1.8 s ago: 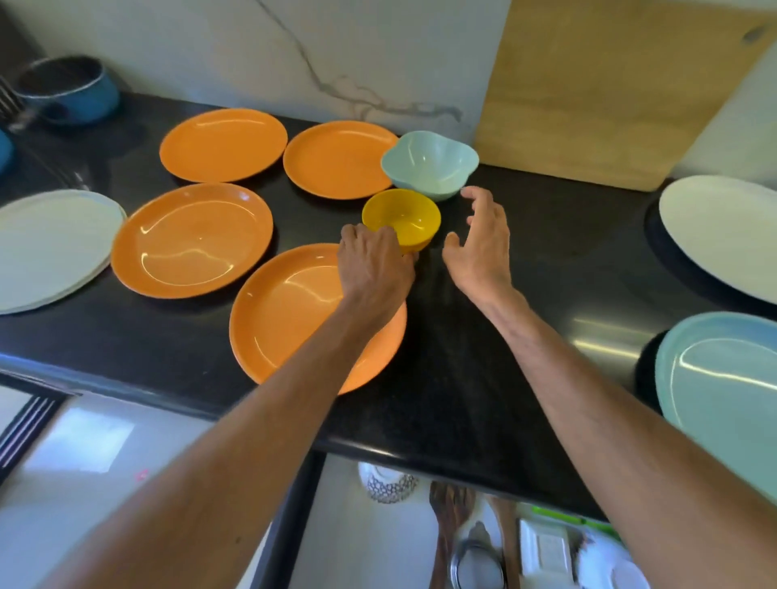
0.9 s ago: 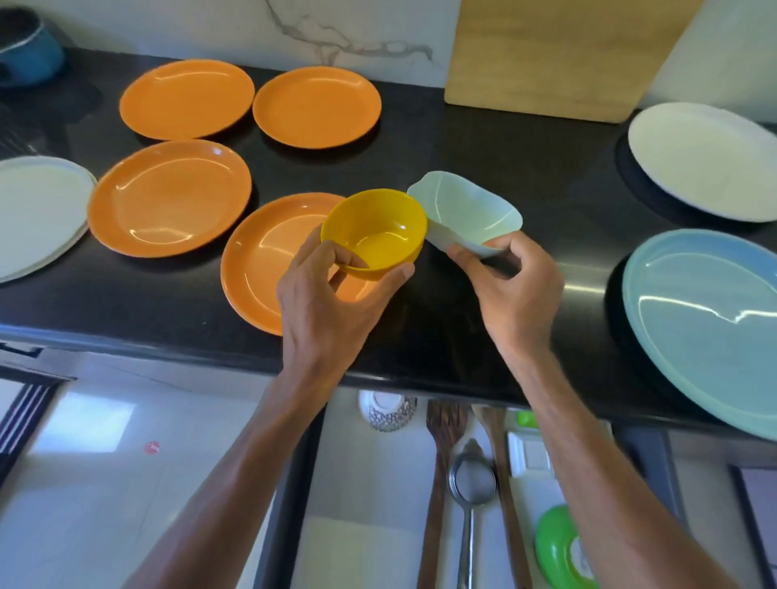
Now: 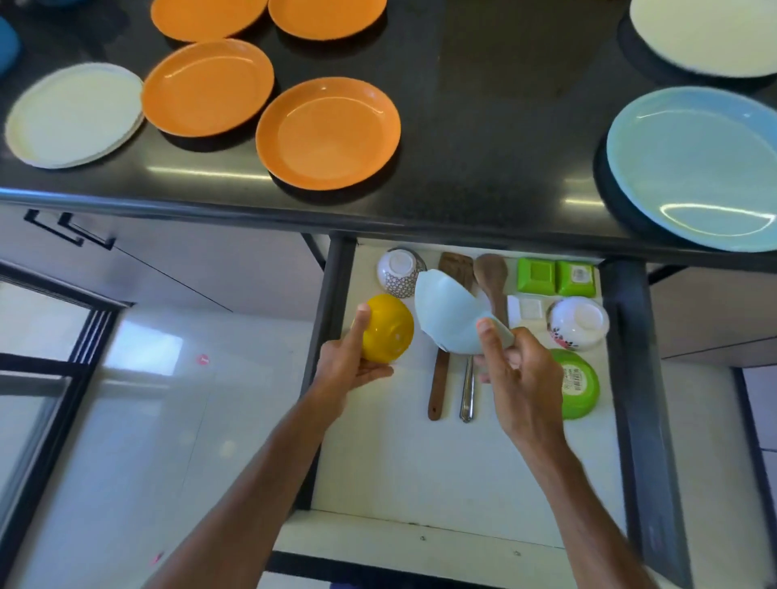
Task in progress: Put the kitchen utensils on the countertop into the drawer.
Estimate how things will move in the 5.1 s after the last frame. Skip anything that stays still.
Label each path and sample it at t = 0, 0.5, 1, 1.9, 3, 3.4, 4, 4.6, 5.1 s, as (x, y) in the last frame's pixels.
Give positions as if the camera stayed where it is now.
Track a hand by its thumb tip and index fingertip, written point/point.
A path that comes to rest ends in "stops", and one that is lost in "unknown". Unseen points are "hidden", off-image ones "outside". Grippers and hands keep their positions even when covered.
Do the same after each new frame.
pale blue flower-shaped bowl: (455, 315) (448, 318) (435, 342) (380, 405) (377, 403) (380, 418) stops
shallow utensil drawer with black handle: (474, 407) (474, 407) (474, 407) (474, 407) (474, 407) (474, 407) (474, 407) (473, 380) (478, 348)
left hand: (368, 310)/(372, 341) (360, 299)/(368, 338) (388, 313)/(357, 327) (385, 387)/(357, 387) (370, 389)/(344, 422) (396, 445)/(369, 457) (454, 532)/(450, 524) outside (417, 517)/(412, 533)
right hand: (492, 322)/(489, 348) (482, 322)/(473, 360) (469, 346)/(457, 379) (420, 382)/(409, 426) (394, 385)/(416, 379) (468, 423)/(470, 417) (508, 525)/(504, 517) outside (531, 537)/(548, 526)

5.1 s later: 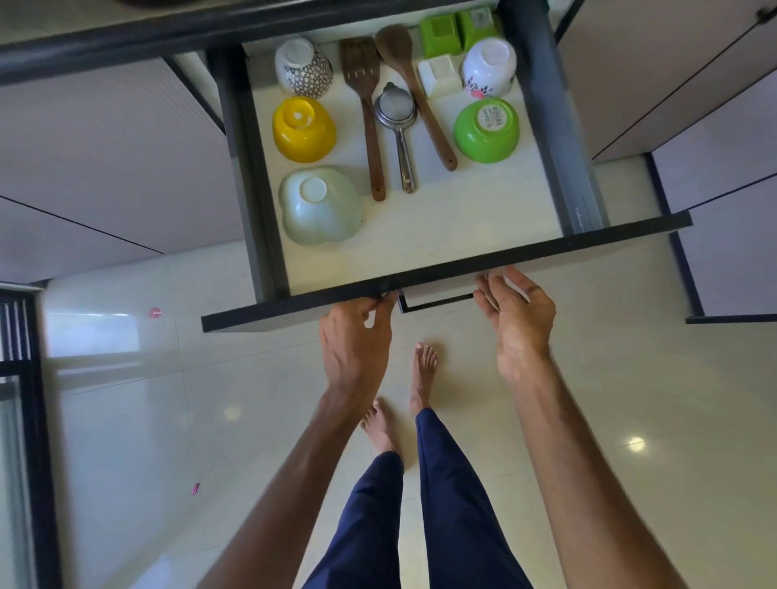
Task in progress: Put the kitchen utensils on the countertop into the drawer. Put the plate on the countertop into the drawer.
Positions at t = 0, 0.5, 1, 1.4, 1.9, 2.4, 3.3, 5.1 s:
shallow utensil drawer with black handle: (413, 164) (401, 115) (386, 77) (383, 69) (376, 71) stops
deep drawer with black handle: hidden hidden (391, 108) (391, 108) (391, 108) (391, 108) (387, 134) (412, 242)
left hand: (390, 291)/(391, 308) (391, 205)/(396, 209) (364, 82)/(371, 95) (359, 63)/(364, 76) (345, 75)/(362, 86) (375, 175)/(374, 156) (386, 182)/(387, 189) (426, 356)/(416, 354)
right hand: (492, 276)/(506, 269) (452, 202)/(450, 203) (421, 81)/(422, 87) (416, 62)/(417, 69) (418, 69)/(417, 76) (405, 168)/(408, 144) (414, 195)/(403, 181) (451, 363)/(437, 329)

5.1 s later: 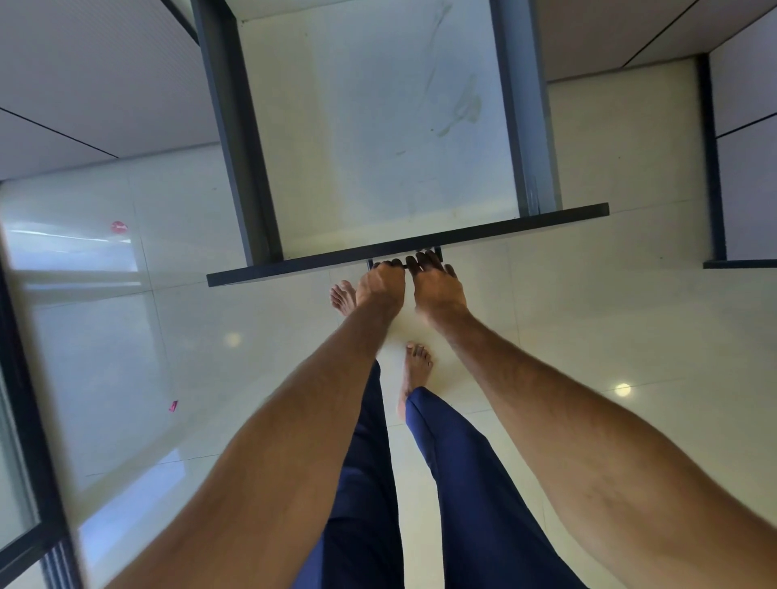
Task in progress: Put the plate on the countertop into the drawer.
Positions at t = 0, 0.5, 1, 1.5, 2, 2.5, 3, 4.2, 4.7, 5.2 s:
left hand: (395, 282)/(387, 279) (409, 294)/(412, 282) (552, 130)/(573, 129) outside outside outside outside outside outside outside
right hand: (423, 291)/(411, 251) (431, 296)/(429, 258) outside unknown

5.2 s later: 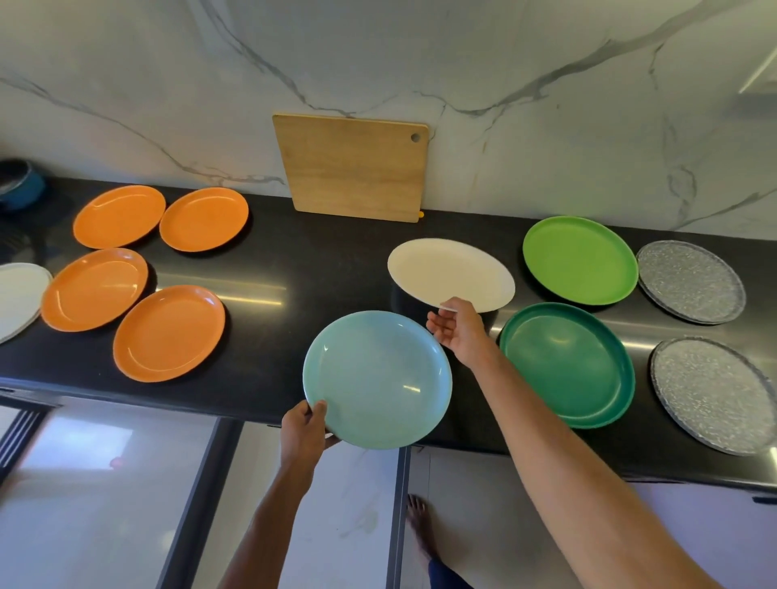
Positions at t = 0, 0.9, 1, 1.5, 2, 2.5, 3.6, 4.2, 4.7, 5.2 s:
large light blue plate: (378, 379) (226, 532) (207, 553) outside (241, 543) (247, 520) (311, 519) (342, 474) (349, 474) (351, 475)
large white plate: (450, 274) (340, 466) (339, 490) (355, 538) (338, 488) (347, 478) (339, 472) (339, 472) hidden hidden
left hand: (319, 406)/(330, 405) outside outside outside outside/(232, 570) (240, 569)/(239, 546) (261, 548)/(279, 521) (277, 530)/(287, 497) (321, 535)/(330, 512) (325, 535)/(337, 519)
right hand: (441, 307)/(437, 314) (391, 538)/(386, 523) (392, 546)/(388, 537) (398, 553)/(404, 569) (356, 499)/(341, 482) (353, 524)/(348, 494) (371, 481)/(344, 502) (361, 498)/(366, 487) (372, 517)/(376, 516) (372, 524)/(382, 512)

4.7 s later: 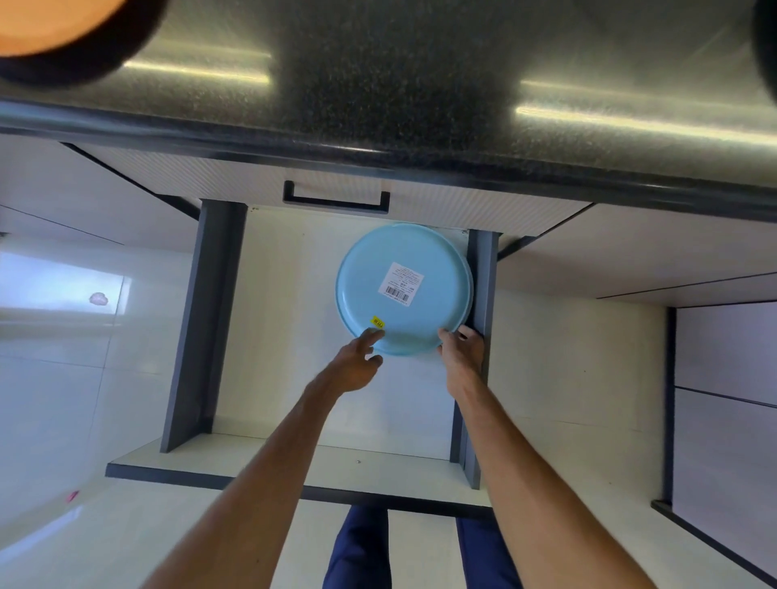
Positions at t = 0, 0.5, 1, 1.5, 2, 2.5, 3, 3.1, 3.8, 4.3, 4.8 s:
dark green plate: outside outside outside outside outside outside outside (755, 17) outside outside (731, 21)
left hand: (375, 358)/(382, 334) (392, 355)/(404, 337) (557, 369)/(614, 378) outside outside outside outside (776, 58)/outside outside outside outside
right hand: (442, 338)/(444, 337) (460, 340)/(469, 327) outside outside outside outside outside outside outside outside outside

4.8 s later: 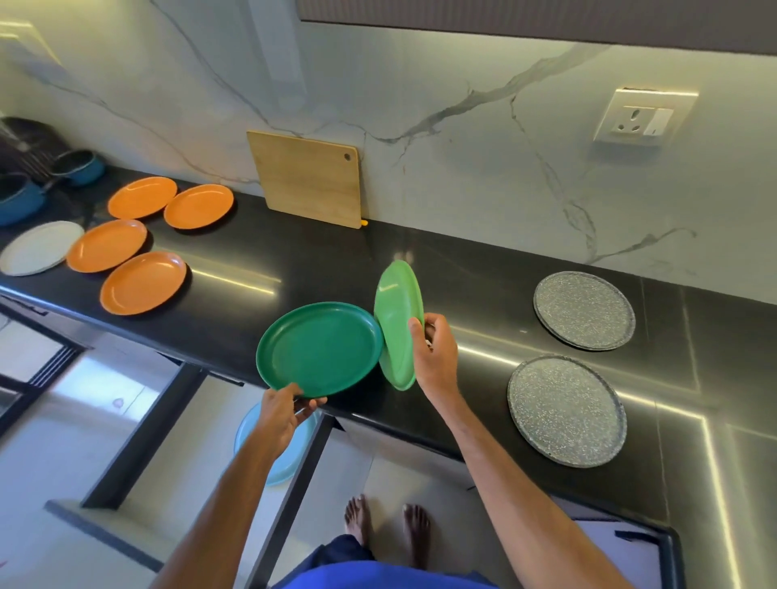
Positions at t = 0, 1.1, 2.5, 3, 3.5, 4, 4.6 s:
dark green plate: (319, 350) (174, 448) (171, 413) (203, 404) (204, 404) (185, 393) hidden
lime green plate: (399, 324) (233, 501) (175, 478) (198, 461) (211, 434) (218, 413) (204, 409)
left hand: (299, 395)/(303, 387) (127, 507)/(130, 503) (140, 434)/(165, 407) (180, 426)/(209, 412) (180, 433)/(206, 411) (163, 442)/(168, 428) (164, 448)/(168, 432)
right hand: (412, 322)/(414, 328) (228, 517)/(236, 513) (186, 487)/(189, 486) (210, 478)/(209, 476) (227, 449)/(225, 445) (227, 429)/(236, 435) (203, 442)/(229, 434)

